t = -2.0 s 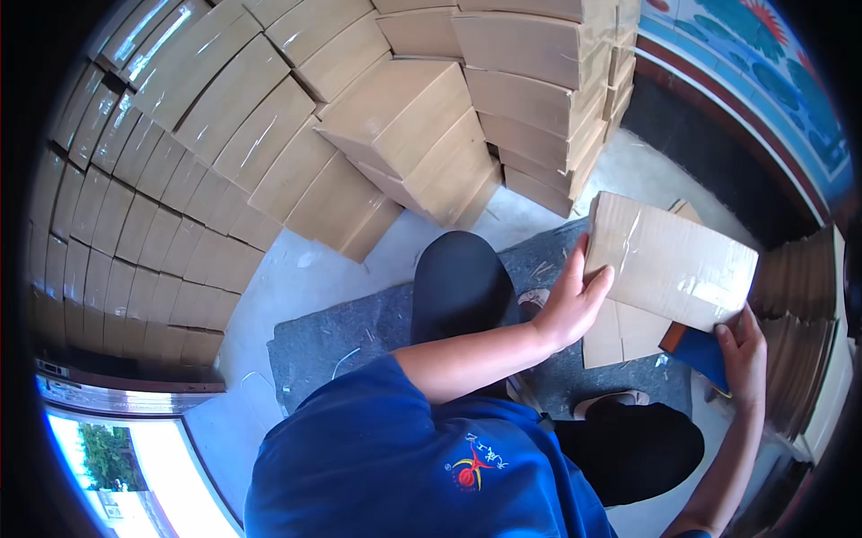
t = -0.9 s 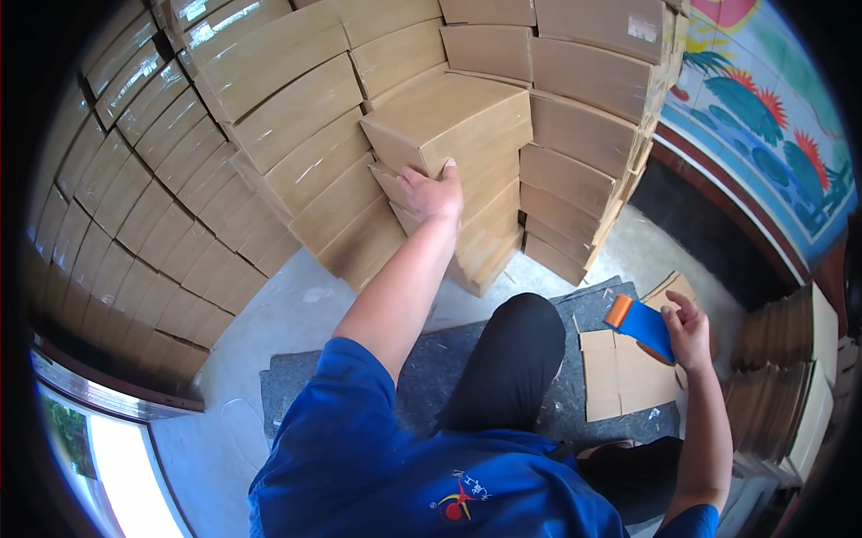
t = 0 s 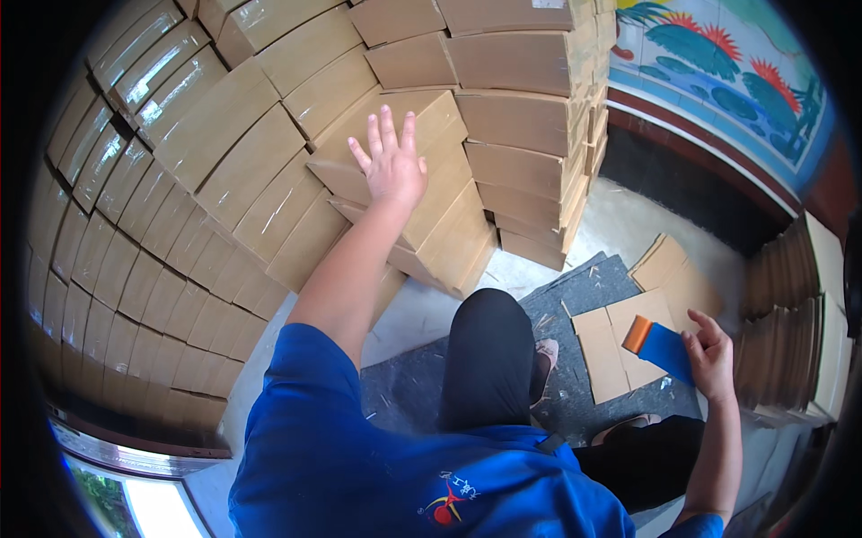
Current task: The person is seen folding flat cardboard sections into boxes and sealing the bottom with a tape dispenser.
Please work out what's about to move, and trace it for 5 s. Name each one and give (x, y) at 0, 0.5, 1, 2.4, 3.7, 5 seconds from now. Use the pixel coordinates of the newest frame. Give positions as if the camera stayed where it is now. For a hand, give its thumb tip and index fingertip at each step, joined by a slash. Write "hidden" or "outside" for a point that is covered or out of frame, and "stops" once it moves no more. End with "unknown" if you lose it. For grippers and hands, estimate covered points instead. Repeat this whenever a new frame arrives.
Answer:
blue and orange tape dispenser: (661, 348) (726, 369) (718, 401) (641, 412) (642, 425) (639, 427)
brown cardboard box: (620, 346) (620, 346) (627, 347) (647, 375) (634, 356) (625, 357)
left hand: (418, 158)/(408, 114) (607, 319)/(609, 301) (594, 324)/(586, 297) (641, 392)/(632, 390) (631, 342)/(638, 316) (632, 360)/(643, 333)
right hand: (685, 333)/(690, 314) (745, 375)/(755, 361) (725, 415)/(739, 397) (642, 384)/(647, 392) (637, 397)/(642, 401) (637, 395)/(639, 402)

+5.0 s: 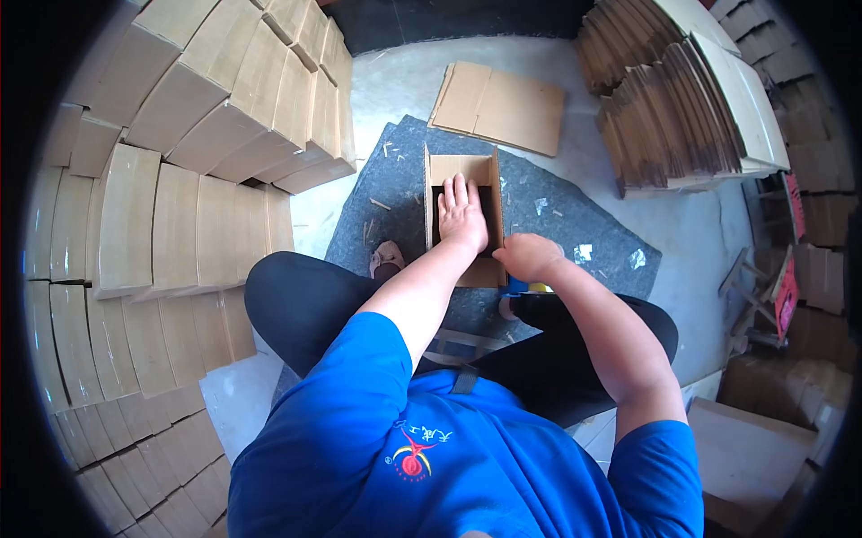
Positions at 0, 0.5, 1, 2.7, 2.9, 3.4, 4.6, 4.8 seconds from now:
blue and orange tape dispenser: (525, 285) (521, 285) (537, 277) (513, 208) stops
left hand: (474, 216)/(469, 180) (453, 205)/(420, 177) (480, 218)/(459, 190) (475, 184)/(467, 155) (464, 176)/(449, 146) (461, 187)/(443, 160) (466, 189)/(446, 154) (467, 186)/(450, 155)
right hand: (496, 255)/(508, 257) (495, 254)/(510, 242) (468, 267)/(494, 227) (486, 185)/(505, 183) (484, 189)/(503, 172) (480, 188)/(501, 174) stops

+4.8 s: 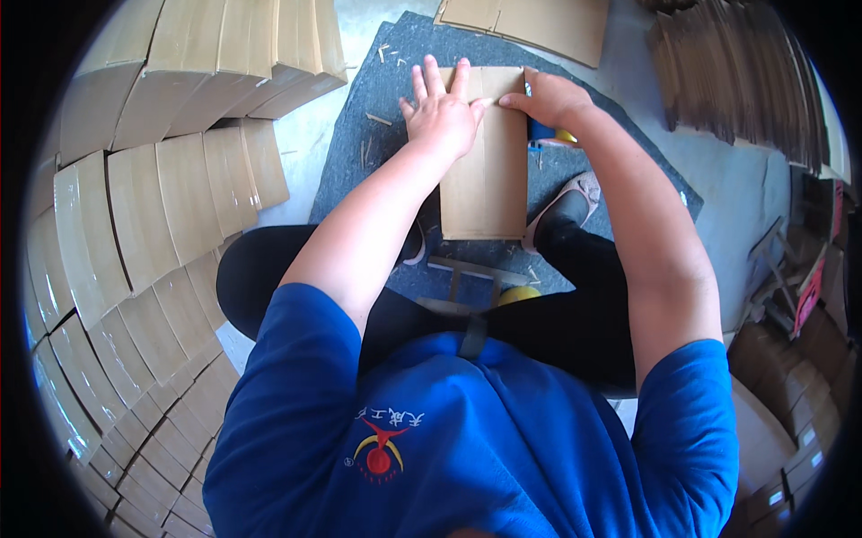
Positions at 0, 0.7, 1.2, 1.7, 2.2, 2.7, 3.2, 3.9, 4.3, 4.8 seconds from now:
blue and orange tape dispenser: (545, 132) (556, 110) (703, 204) (626, 142) (580, 102) (572, 97) (523, 92) (560, 88) (556, 91) (554, 92)
brown cardboard box: (483, 157) (484, 151) (505, 145) (489, 112) (457, 124) (457, 124) (457, 124) (457, 124) (468, 118) (472, 114)
left hand: (485, 101)/(462, 61) (505, 178)/(484, 124) (501, 147)/(497, 150) (461, 153)/(469, 160) (497, 37)/(532, 79) (461, 29)/(511, 68) (460, 81)/(476, 77) (428, 83)/(433, 86) (442, 94)/(441, 93) (459, 72)/(463, 75)
right hand: (501, 99)/(528, 80) (525, 83)/(550, 73) (734, 200)/(757, 172) (658, 145)/(668, 130) (617, 113)/(622, 90) (607, 90)/(602, 81) (553, 84)/(558, 79) (578, 73)/(585, 73) (572, 80)/(578, 78) (569, 79)/(578, 80)

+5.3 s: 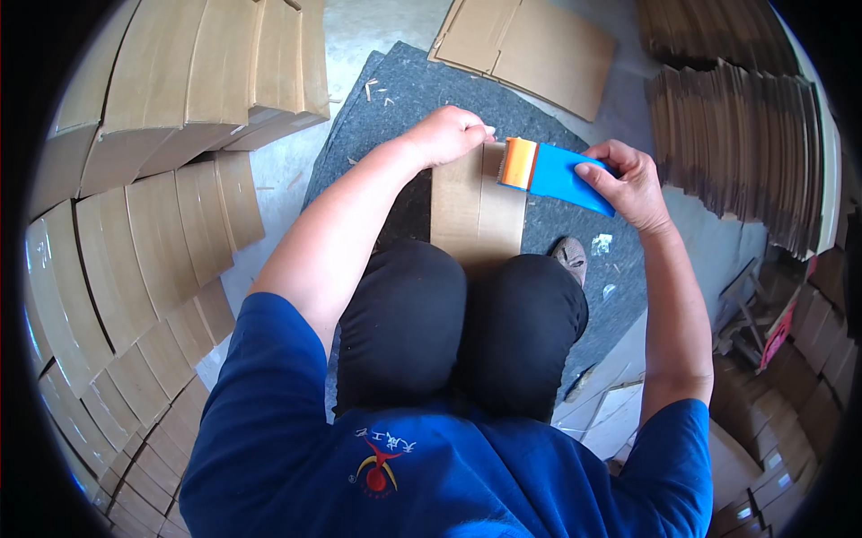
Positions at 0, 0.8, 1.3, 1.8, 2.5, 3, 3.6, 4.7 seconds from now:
blue and orange tape dispenser: (558, 175) (609, 181) (529, 176) (549, 189) (615, 405) (536, 323) (551, 293) (548, 291)
left hand: (494, 130)/(489, 140) (522, 150)/(528, 151) (458, 83)/(468, 80) (408, 161)/(391, 146) (471, 391)/(575, 369) (450, 294)/(481, 301) (413, 250)/(413, 252) (501, 303)/(478, 251)
right hand: (577, 168)/(586, 165) (618, 178)/(630, 171) (532, 185)/(536, 167) (559, 184)/(566, 186) (646, 433)/(675, 400) (568, 320)/(565, 308) (570, 292)/(577, 278) (563, 291)/(568, 273)

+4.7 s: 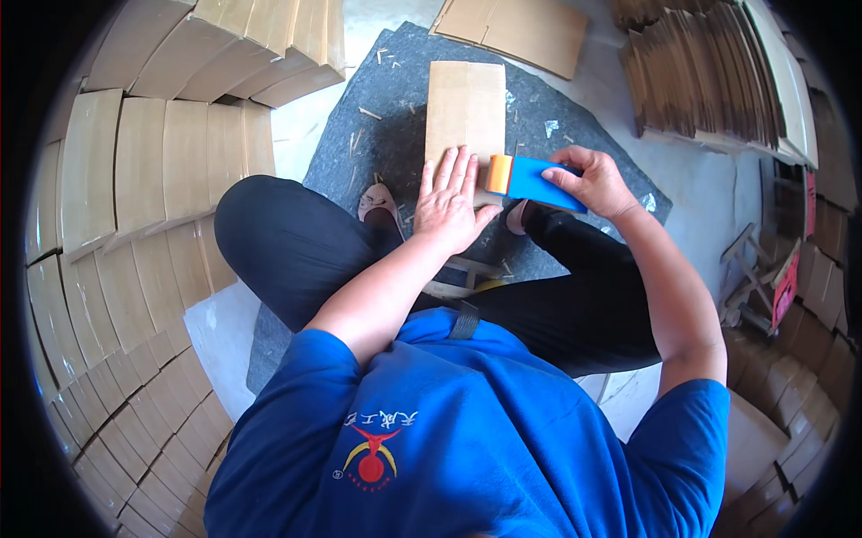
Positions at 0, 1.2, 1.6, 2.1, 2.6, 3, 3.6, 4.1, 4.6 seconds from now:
blue and orange tape dispenser: (536, 182) (482, 259) (518, 212) (598, 143) (531, 134) (505, 144) (482, 113) (482, 116) (538, 132)
brown cardboard box: (466, 132) (470, 134) (476, 113) (460, 121) (460, 121) (460, 121) (460, 121) (460, 121) (472, 125)
left hand: (495, 207)/(471, 154) (482, 142)/(484, 115) (429, 75)/(400, 62) (393, 108)/(389, 115) (435, 85)/(482, 111) (438, 126)/(442, 128) (396, 98)/(392, 105) (398, 99)/(394, 105) (407, 98)/(406, 104)
right hand: (549, 175)/(554, 166) (478, 255)/(482, 250) (524, 192)/(533, 178) (602, 125)/(611, 124) (555, 130)/(558, 119) (520, 128)/(528, 126) (489, 100)/(505, 94) (488, 106)/(505, 100) (547, 124)/(556, 116)

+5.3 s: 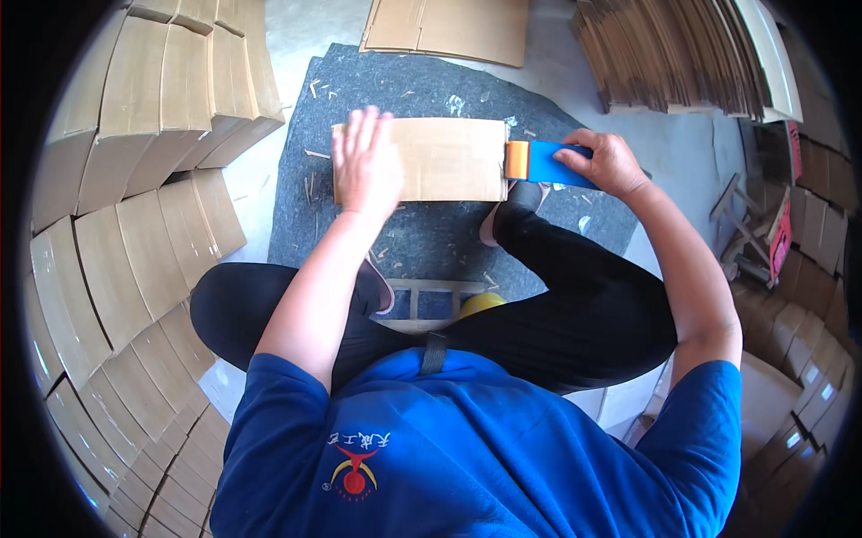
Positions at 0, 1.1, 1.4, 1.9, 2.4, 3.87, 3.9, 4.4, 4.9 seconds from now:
blue and orange tape dispenser: (550, 163) (521, 167) (542, 176) (514, 180) (520, 186) (49, 315) (57, 316) (281, 132) (676, 50)
left hand: (393, 148)/(388, 115) (498, 189)/(501, 140) (491, 186)/(508, 128) (480, 194)/(487, 178) (451, 190)/(436, 156) (96, 437)/(90, 446) (88, 422)/(84, 436) (76, 366)/(73, 386) (213, 162)/(210, 141)
right hand: (559, 155)/(565, 147) (527, 163)/(539, 160) (504, 179)/(502, 146) (518, 173)/(518, 173) (491, 158)/(512, 171) unknown

